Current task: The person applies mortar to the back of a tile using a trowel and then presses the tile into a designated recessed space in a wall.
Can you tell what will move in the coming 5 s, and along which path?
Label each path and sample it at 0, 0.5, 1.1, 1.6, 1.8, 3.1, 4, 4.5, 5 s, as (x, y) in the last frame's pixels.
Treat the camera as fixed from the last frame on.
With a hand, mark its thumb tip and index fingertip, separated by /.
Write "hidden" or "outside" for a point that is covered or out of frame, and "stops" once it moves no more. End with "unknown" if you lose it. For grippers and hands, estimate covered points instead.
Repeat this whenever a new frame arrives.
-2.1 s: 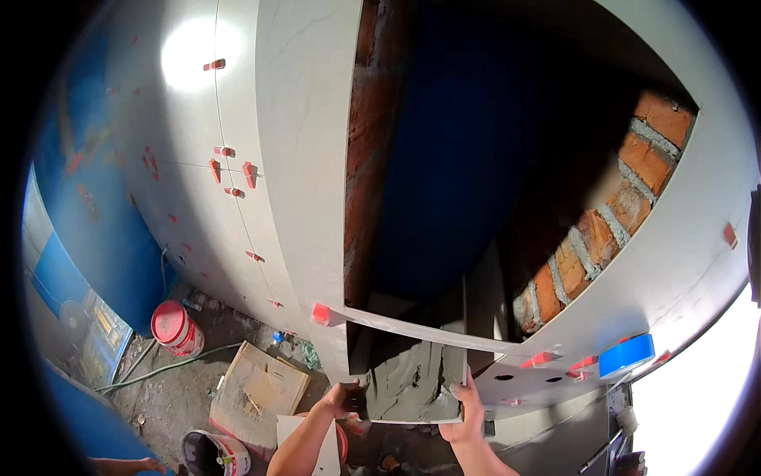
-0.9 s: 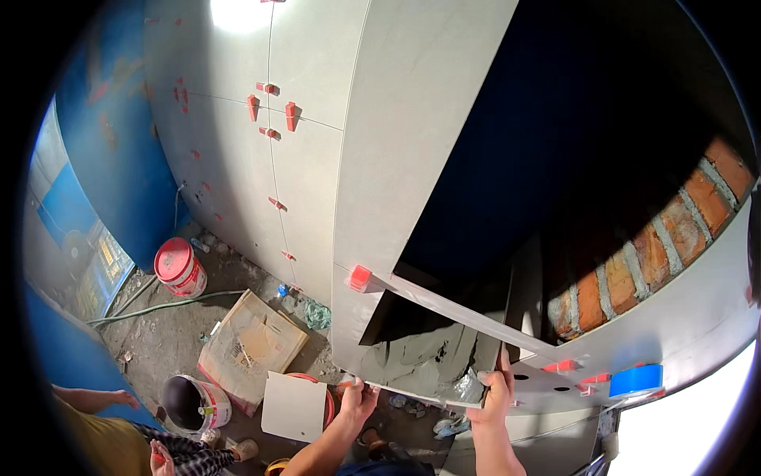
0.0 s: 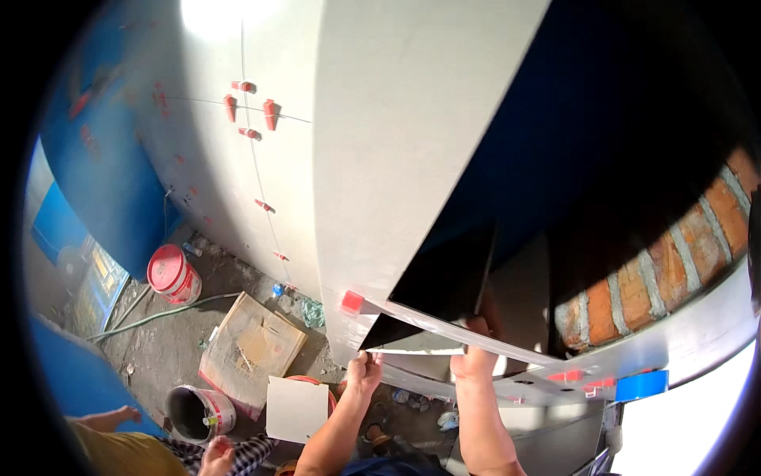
grey ceramic tile: (434, 303) (450, 293) (450, 266) (428, 259) (417, 251) (416, 262) (395, 316) stops
left hand: (360, 348)/(362, 351) (352, 358)/(346, 352) (373, 330)/(313, 292) (373, 333)/(322, 287) (373, 334)/(323, 289) (366, 327)/(321, 291) (366, 306)/(314, 270) (322, 282)/(285, 254) (287, 319)/(259, 295)
right hand: (465, 316)/(479, 282) (426, 291)/(442, 261) (396, 270)/(417, 246) (405, 249)/(410, 235) (394, 248)/(398, 235) (424, 211)/(404, 208) (415, 441)/(409, 443) (483, 472)/(475, 475) outside

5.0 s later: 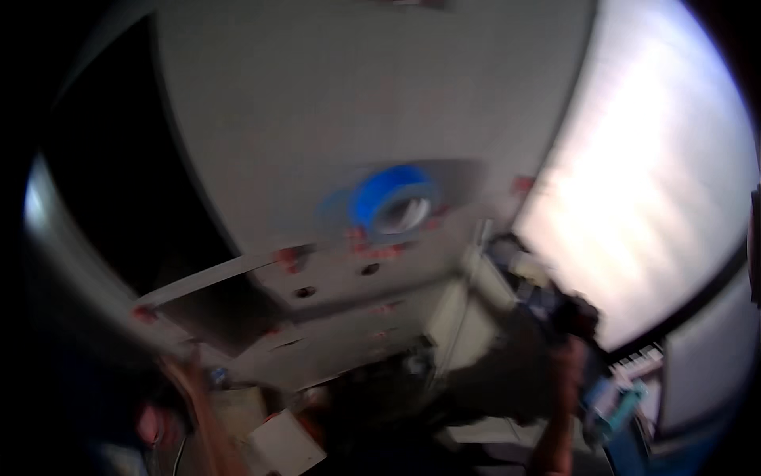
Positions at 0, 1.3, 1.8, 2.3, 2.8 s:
metal L-shaped try square: hidden (529, 349) (289, 376) (223, 354) (219, 333)
left hand: (187, 355)/(164, 351) (339, 428)/(339, 424) (300, 434)/(305, 415) (204, 364)/(212, 356) (206, 340)/(211, 335)
right hand: (556, 345)/(564, 342) (493, 385)/(487, 369) (282, 361)/(279, 368) (222, 334)/(226, 338) (224, 313)/(226, 314)

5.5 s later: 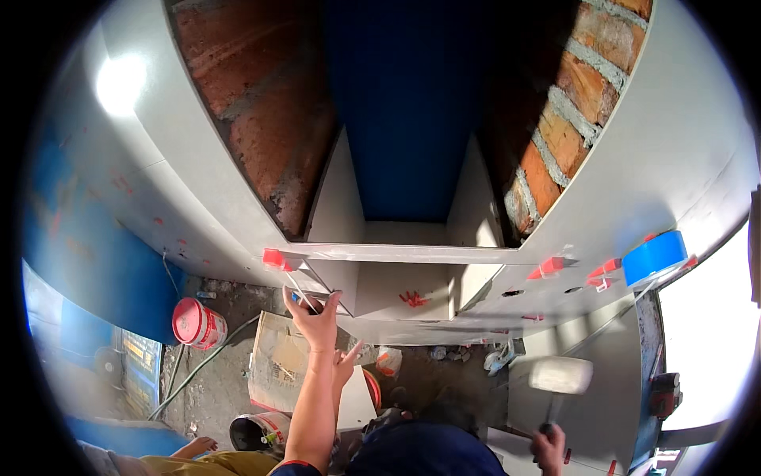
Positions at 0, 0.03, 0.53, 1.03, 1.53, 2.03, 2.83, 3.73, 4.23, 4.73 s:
metal L-shaped try square: (304, 297) (300, 299) (299, 294) (288, 290) (288, 290) (290, 288) (290, 287) (288, 285) (287, 284) (282, 289)
white-headed rubber mallet: (556, 393) (530, 389) (393, 244) (381, 210) (390, 208) (389, 224) (392, 229) (386, 283) stops
left hand: (331, 294)/(285, 286) (330, 295)/(284, 287) (328, 290)/(285, 285) (320, 277)/(267, 272) stops
right hand: (551, 422)/(551, 425) (533, 424)/(533, 427) (400, 276)/(400, 289) (395, 230)/(385, 238) (398, 234)/(389, 239) (394, 252)/(391, 266) (397, 254)/(392, 270) (398, 309)/(401, 298) (401, 315)/(403, 313) (402, 317)/(402, 314)

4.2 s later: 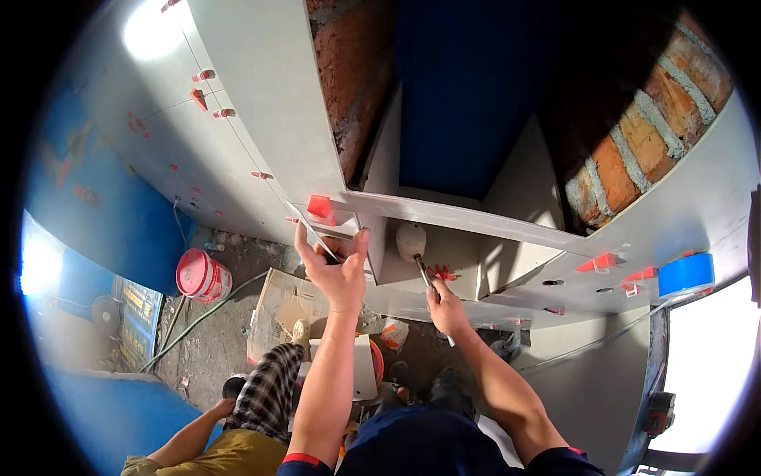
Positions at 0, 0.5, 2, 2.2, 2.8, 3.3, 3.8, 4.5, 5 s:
metal L-shaped try square: (321, 242) (315, 246) (399, 308) (399, 306) (392, 312) (342, 304) (351, 301) (325, 266) (326, 263)
white-headed rubber mallet: (419, 259) (419, 259) (433, 243) (431, 241) (423, 251) (428, 253) stops
left hand: (361, 235)/(307, 221) (359, 235)/(304, 220) (398, 314)/(399, 286) (395, 315)/(398, 286) (393, 321)/(392, 296) (359, 296)/(354, 299) (363, 293)/(360, 300) (362, 261)/(299, 243) (361, 253)/(310, 240)
right hand: (429, 290)/(431, 288) (430, 292)/(429, 289) (445, 258)/(446, 271) (443, 248)/(441, 261) (435, 261)/(438, 272) (441, 267)/(438, 273) (446, 264)/(444, 272) (446, 266)/(441, 270) (451, 269)/(441, 274)

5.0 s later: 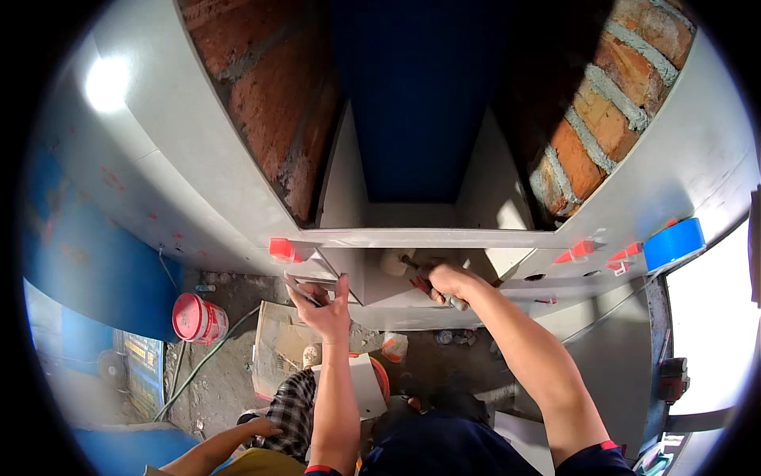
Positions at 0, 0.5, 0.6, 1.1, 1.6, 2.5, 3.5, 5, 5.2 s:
metal L-shaped try square: (307, 294) (303, 294) (303, 294) hidden hidden (365, 366) (324, 296) (329, 297) (330, 327)
white-headed rubber mallet: (408, 262) (394, 259) (394, 259) (391, 222) (391, 224) (418, 253) stops
left hand: (338, 279)/(287, 274) (338, 278)/(289, 274) (338, 278)/(288, 273) (342, 277)/(290, 271) (340, 279)/(289, 271) (288, 322)/(309, 313) (278, 289)/(294, 289) (311, 299)/(319, 297) (326, 325)/(324, 314)
right hand: (432, 278)/(424, 284) (421, 289)/(416, 288) (424, 288)/(419, 288) (403, 254)/(402, 259) (399, 260)/(396, 252) (405, 347)/(399, 361) (362, 284)/(363, 289) (362, 289)/(365, 287) (371, 331)/(371, 326)

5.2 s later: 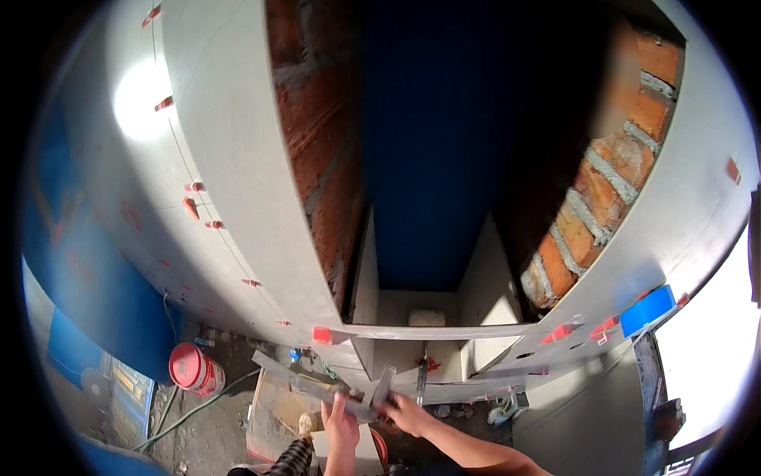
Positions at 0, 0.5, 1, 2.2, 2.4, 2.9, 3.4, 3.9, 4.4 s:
metal L-shaped try square: (339, 399) (286, 374) (322, 359) (316, 357) (316, 358) (317, 360) (321, 361) (317, 357) (306, 354)
white-headed rubber mallet: (424, 343) (414, 346) (423, 340) (406, 303) (401, 301) (397, 340) (398, 345) (395, 308) (386, 330)
left hand: (336, 396)/(334, 387) (341, 376)/(302, 366) (365, 352)/(312, 346) (357, 356)/(310, 350) (358, 356)/(310, 350) (356, 358)/(311, 348) (356, 358)/(309, 348) (363, 357)/(319, 348) (354, 360)/(310, 350)
right hand: (376, 404)/(375, 400) (405, 381)/(407, 385) (408, 372)/(423, 365) (385, 331)/(385, 341) (384, 332)/(385, 339) (386, 372)/(391, 377) (389, 378)/(393, 383) (391, 357)/(399, 364) (393, 369)/(403, 376)

